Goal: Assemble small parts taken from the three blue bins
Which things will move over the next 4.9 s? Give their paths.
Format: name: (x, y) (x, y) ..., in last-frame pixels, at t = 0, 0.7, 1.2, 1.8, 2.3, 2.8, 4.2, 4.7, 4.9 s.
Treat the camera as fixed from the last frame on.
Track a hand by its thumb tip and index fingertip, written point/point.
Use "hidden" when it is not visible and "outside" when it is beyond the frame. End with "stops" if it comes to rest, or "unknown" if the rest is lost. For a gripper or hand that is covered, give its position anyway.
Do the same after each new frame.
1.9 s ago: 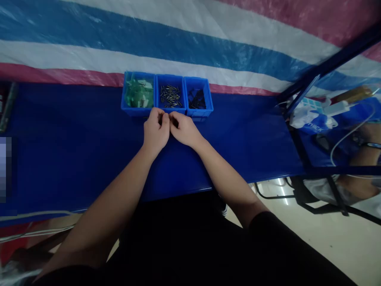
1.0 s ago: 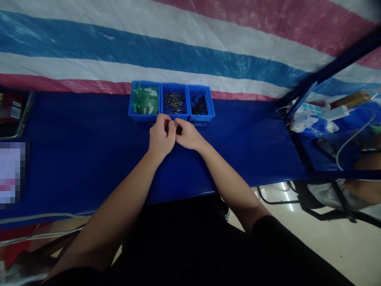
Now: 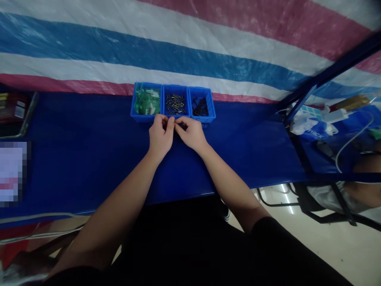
left hand: (173, 118)/(169, 124) (173, 119)/(171, 124) (173, 120)/(173, 119) (172, 120)/(172, 124) (170, 119)/(171, 126) (174, 121)/(173, 121) (173, 119)/(175, 125) (177, 121)/(177, 124) (176, 121)/(177, 128)
right hand: (174, 124)/(173, 126) (175, 123)/(172, 122) (175, 118)/(174, 117) (174, 118)/(174, 117) (174, 121)/(171, 120) (176, 120)/(172, 116) (174, 115)/(179, 125) (177, 112)/(181, 128) (176, 112)/(180, 128)

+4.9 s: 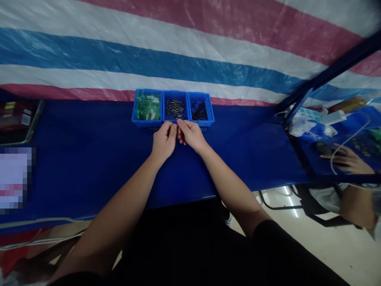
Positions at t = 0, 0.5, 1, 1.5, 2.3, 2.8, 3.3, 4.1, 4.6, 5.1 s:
left hand: (176, 125)/(176, 132) (171, 123)/(173, 137) (171, 123)/(173, 129) (172, 124)/(174, 129) (174, 124)/(175, 130) (175, 126)/(174, 124) (176, 125)/(176, 123) (172, 123)/(173, 126) (172, 123)/(172, 130) (171, 124)/(172, 127)
right hand: (176, 117)/(180, 132) (174, 120)/(179, 135) (175, 120)/(178, 127) (182, 114)/(180, 123) (179, 118)/(180, 120) (178, 120)/(175, 119) (178, 121)/(179, 124) (176, 123)/(175, 127) (175, 124)/(175, 124) (177, 123)/(176, 121)

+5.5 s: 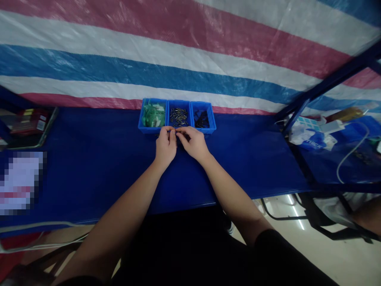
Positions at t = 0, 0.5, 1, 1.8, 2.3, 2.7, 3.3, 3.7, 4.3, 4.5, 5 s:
right hand: (179, 134)/(175, 131) (179, 133)/(176, 132) (185, 126)/(183, 121) (183, 128)/(183, 128) (183, 128)/(182, 126) (184, 129)/(181, 125) (178, 136)/(173, 134) (169, 153)/(163, 144) (171, 146)/(170, 148) (172, 147)/(173, 147) (174, 143)/(176, 143)

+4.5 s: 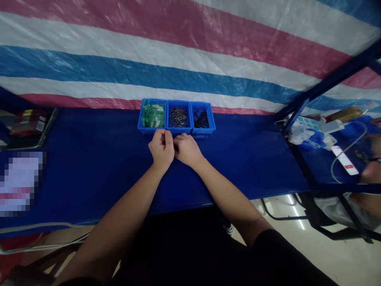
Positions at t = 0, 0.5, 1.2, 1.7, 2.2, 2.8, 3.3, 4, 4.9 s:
right hand: (171, 147)/(172, 148) (173, 144)/(175, 144) (175, 144)/(172, 142) (178, 141)/(171, 140) (175, 137)/(173, 135) (174, 139)/(173, 137) (175, 139)/(172, 137) (175, 139)/(174, 139) (175, 139)/(173, 140)

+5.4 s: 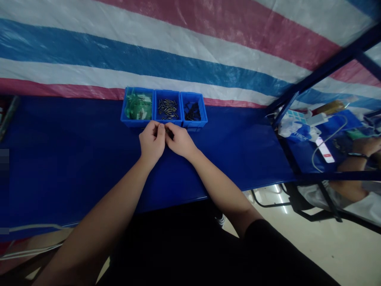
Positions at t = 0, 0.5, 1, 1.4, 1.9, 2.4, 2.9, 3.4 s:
right hand: (164, 133)/(162, 133) (164, 133)/(163, 134) (166, 128)/(161, 122) (166, 122)/(170, 125) (166, 120)/(169, 126) (163, 125)/(163, 122) (165, 122)/(165, 121) (166, 124)/(162, 122)

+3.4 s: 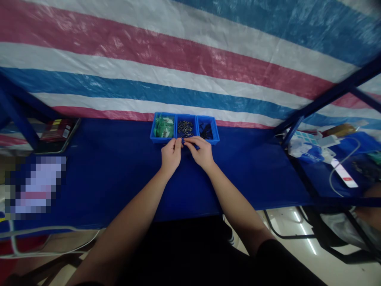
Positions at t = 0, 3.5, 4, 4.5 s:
right hand: (187, 143)/(183, 141) (190, 146)/(184, 146) (172, 160)/(169, 146) (183, 153)/(178, 152)

